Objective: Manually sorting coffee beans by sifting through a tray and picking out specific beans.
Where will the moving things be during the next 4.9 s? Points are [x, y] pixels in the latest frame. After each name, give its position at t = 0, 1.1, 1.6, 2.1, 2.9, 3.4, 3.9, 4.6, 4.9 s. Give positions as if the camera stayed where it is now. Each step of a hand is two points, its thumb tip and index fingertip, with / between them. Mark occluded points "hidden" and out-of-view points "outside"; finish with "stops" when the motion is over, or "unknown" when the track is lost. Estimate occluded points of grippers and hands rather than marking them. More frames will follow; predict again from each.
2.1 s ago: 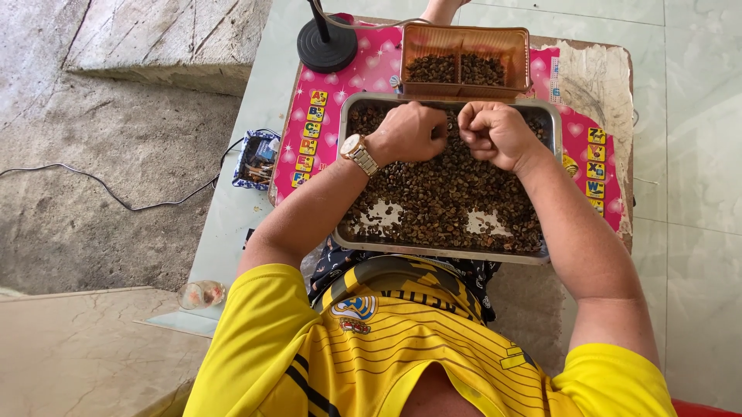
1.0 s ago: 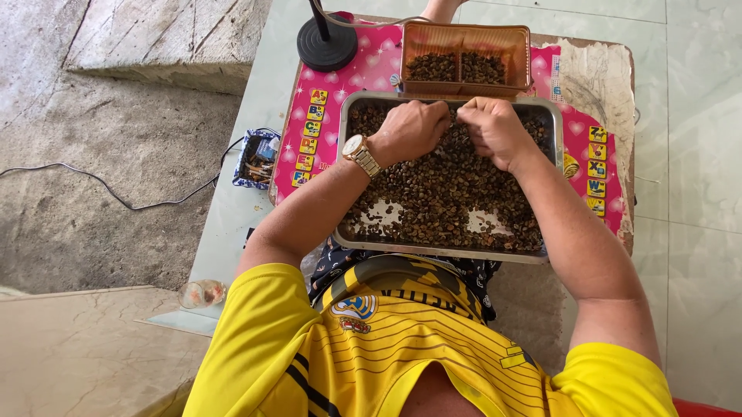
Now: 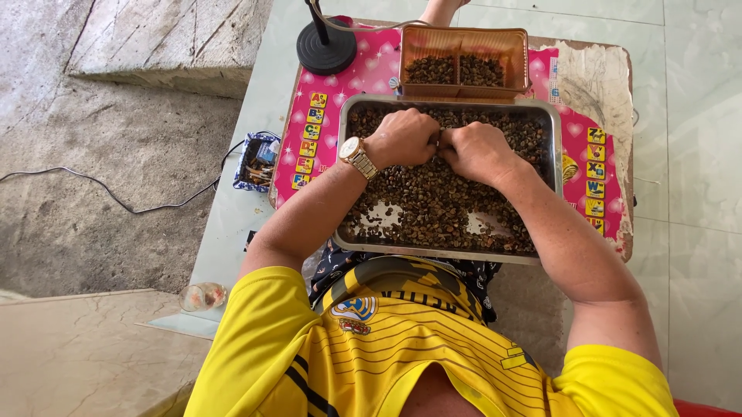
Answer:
left hand: [430, 145]/[425, 144] [432, 148]/[430, 147] [431, 145]/[428, 144] [439, 133]/[429, 134] [428, 144]/[426, 141] [427, 137]/[420, 135] [433, 135]/[422, 136] [433, 141]/[426, 138] [431, 149]/[426, 145]
right hand: [448, 152]/[447, 151] [445, 152]/[444, 146] [444, 128]/[452, 140] [446, 140]/[446, 139] [445, 150]/[445, 145] [450, 126]/[449, 126] [450, 125]/[452, 130] [447, 152]/[446, 146] [445, 148]/[446, 147]

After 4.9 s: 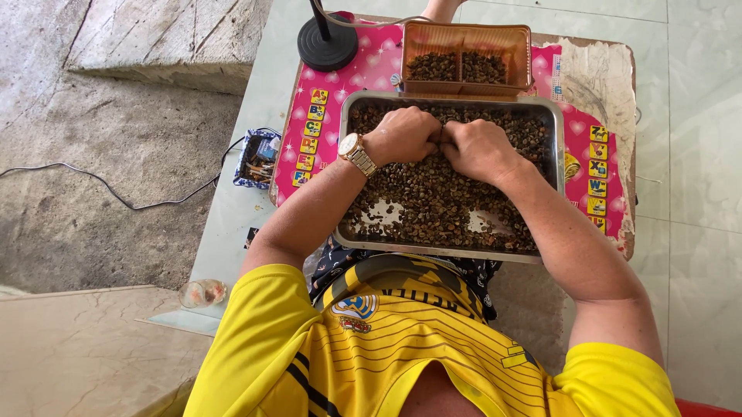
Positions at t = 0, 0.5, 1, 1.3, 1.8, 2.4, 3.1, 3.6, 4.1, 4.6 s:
left hand: [432, 148]/[427, 144] [443, 111]/[434, 113] [434, 144]/[431, 140] [432, 151]/[432, 147] [433, 145]/[430, 143] [436, 128]/[432, 130] [439, 115]/[423, 124] [432, 153]/[436, 143] [431, 138]/[428, 136] [435, 125]/[426, 126]
right hand: [446, 147]/[447, 146] [478, 110]/[470, 117] [448, 153]/[449, 142] [450, 151]/[448, 147] [445, 138]/[447, 141] [449, 140]/[447, 136] [442, 132]/[442, 136] [470, 105]/[460, 123] [449, 151]/[447, 148] [443, 161]/[445, 158]

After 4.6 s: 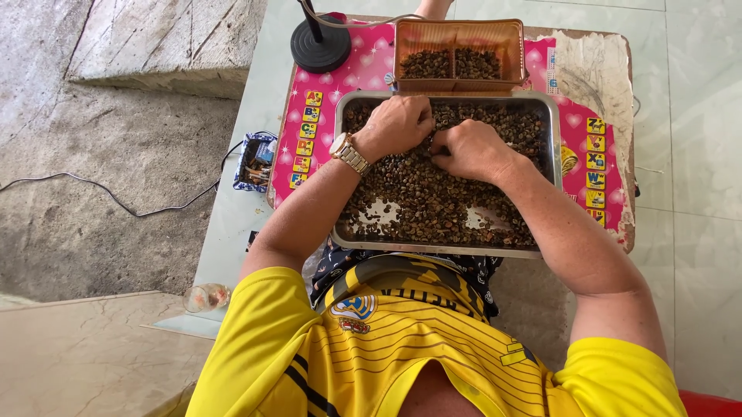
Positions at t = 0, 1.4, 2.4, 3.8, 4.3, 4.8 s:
left hand: [429, 122]/[421, 124] [425, 108]/[428, 108] [431, 122]/[422, 124] [415, 195]/[429, 149] [442, 152]/[433, 135] [440, 138]/[439, 130]
right hand: [438, 159]/[441, 156] [437, 160]/[439, 150] [451, 108]/[460, 125] [445, 196]/[446, 146] [455, 153]/[458, 142] [452, 133]/[455, 133]

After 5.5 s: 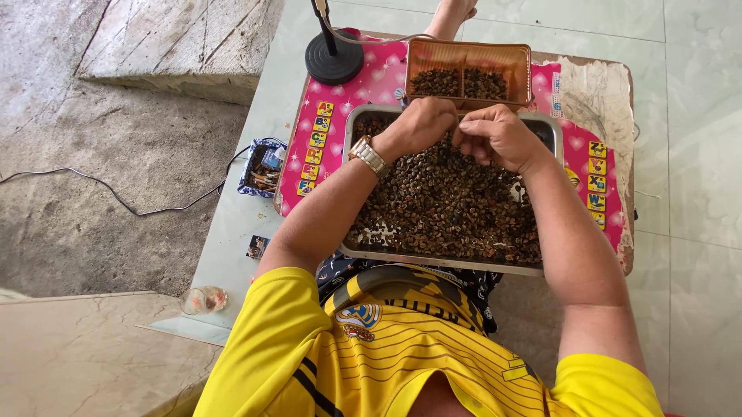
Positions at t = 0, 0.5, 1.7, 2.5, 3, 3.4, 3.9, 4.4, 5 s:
left hand: [448, 119]/[454, 129] [447, 145]/[445, 141] [442, 154]/[442, 152] [453, 130]/[446, 132] [447, 143]/[446, 142] [448, 129]/[450, 132] [441, 154]/[440, 157] [446, 131]/[450, 129] [439, 151]/[437, 152]
right hand: [465, 127]/[460, 140] [453, 148]/[455, 147] [460, 166]/[461, 159] [474, 133]/[464, 142] [458, 163]/[455, 159] [469, 131]/[461, 136] [456, 163]/[453, 159] [470, 126]/[463, 128] [457, 158]/[457, 156]

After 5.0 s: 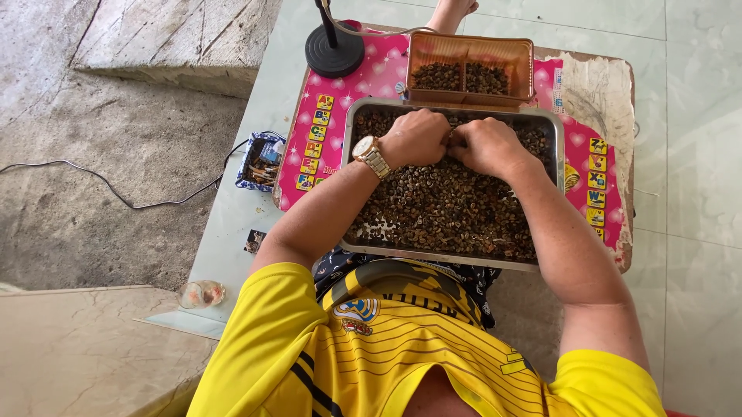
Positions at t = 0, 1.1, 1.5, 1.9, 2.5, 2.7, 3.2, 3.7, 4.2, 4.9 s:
left hand: [439, 147]/[437, 148] [444, 109]/[445, 121] [437, 152]/[440, 148] [447, 113]/[445, 118] [435, 152]/[435, 151] [433, 143]/[432, 145] [439, 164]/[439, 160] [438, 151]/[429, 144] [451, 101]/[442, 109] [471, 44]/[460, 63]
right hand: [457, 154]/[457, 152] [453, 155]/[451, 151] [453, 152]/[460, 151] [467, 125]/[458, 133] [454, 160]/[449, 155] [452, 160]/[450, 155] [459, 167]/[454, 164] [456, 162]/[457, 160] [446, 160]/[446, 160] [475, 101]/[478, 113]

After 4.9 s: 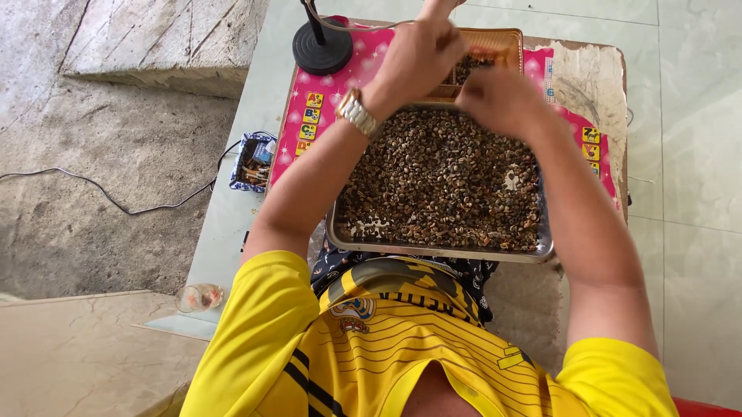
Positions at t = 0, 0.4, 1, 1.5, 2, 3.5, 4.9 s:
left hand: [460, 42]/[450, 61] [424, 135]/[421, 129] [430, 169]/[429, 155] [430, 130]/[431, 135] [430, 121]/[438, 124] [435, 138]/[430, 135] [430, 147]/[432, 144]
right hand: [467, 99]/[470, 111] [474, 73]/[465, 68] [442, 167]/[442, 151] [452, 149]/[446, 146] [453, 159]/[450, 156] [454, 152]/[455, 148] [452, 145]/[449, 147]

